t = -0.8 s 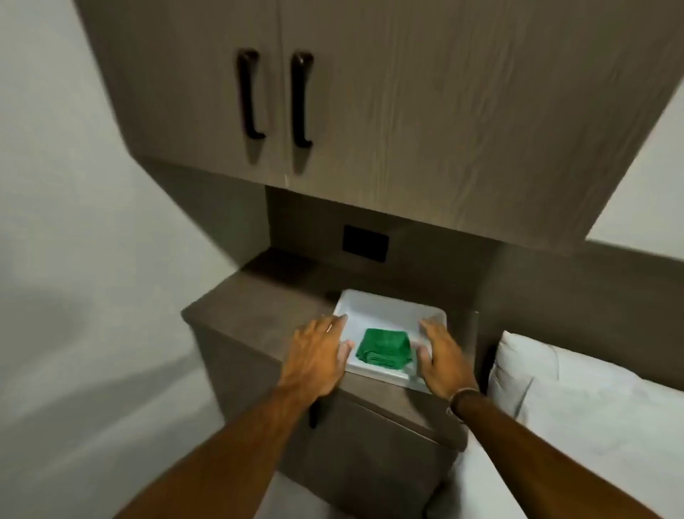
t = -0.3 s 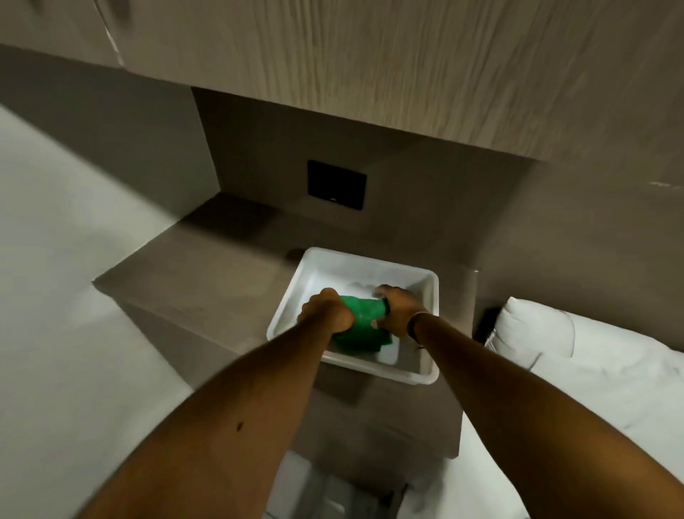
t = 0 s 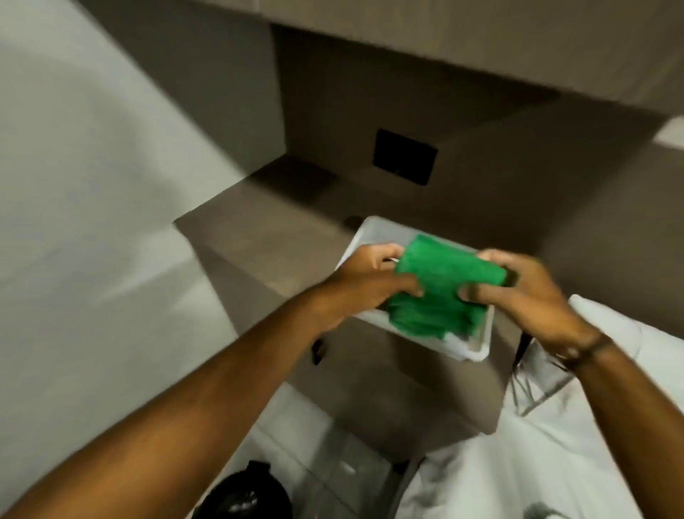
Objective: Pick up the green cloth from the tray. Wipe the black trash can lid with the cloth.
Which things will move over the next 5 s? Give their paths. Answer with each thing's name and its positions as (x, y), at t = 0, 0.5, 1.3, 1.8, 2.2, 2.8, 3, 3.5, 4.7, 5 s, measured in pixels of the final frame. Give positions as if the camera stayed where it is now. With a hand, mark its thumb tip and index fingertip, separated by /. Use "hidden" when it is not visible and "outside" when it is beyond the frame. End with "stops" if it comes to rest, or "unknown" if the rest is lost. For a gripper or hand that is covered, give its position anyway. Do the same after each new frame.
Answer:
green cloth: (444, 287) outside (234, 508) outside outside (249, 485) (225, 487) (237, 476) (277, 502) outside
black lidded trash can: (246, 495) (246, 495) outside outside outside outside outside outside (250, 517) (254, 510)
left hand: (411, 298)/(413, 279) outside outside outside outside outside outside outside outside outside
right hand: (452, 297)/(456, 281) outside outside/(220, 495) outside outside (249, 490)/(247, 484) (220, 500)/(220, 503) (238, 481)/(236, 477) (270, 507)/(273, 488) outside

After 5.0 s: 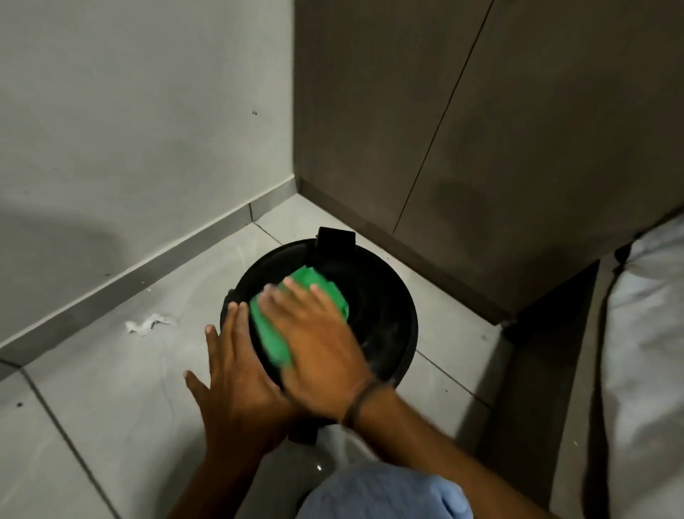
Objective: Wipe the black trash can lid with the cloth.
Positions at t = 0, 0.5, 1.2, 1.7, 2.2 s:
green cloth: (297, 310) (301, 350) (282, 249) (397, 350) (349, 418)
black lidded trash can: (324, 326) (323, 324) (304, 339) (306, 337) (307, 333)
left hand: (332, 386)/(247, 299) (320, 378)/(244, 293) (272, 427)/(213, 274) (279, 432)/(225, 285) (280, 432)/(225, 285)
right hand: (281, 359)/(262, 300) (286, 404)/(260, 344) (280, 255)/(263, 240) (389, 351)/(383, 325) (353, 433)/(352, 376)

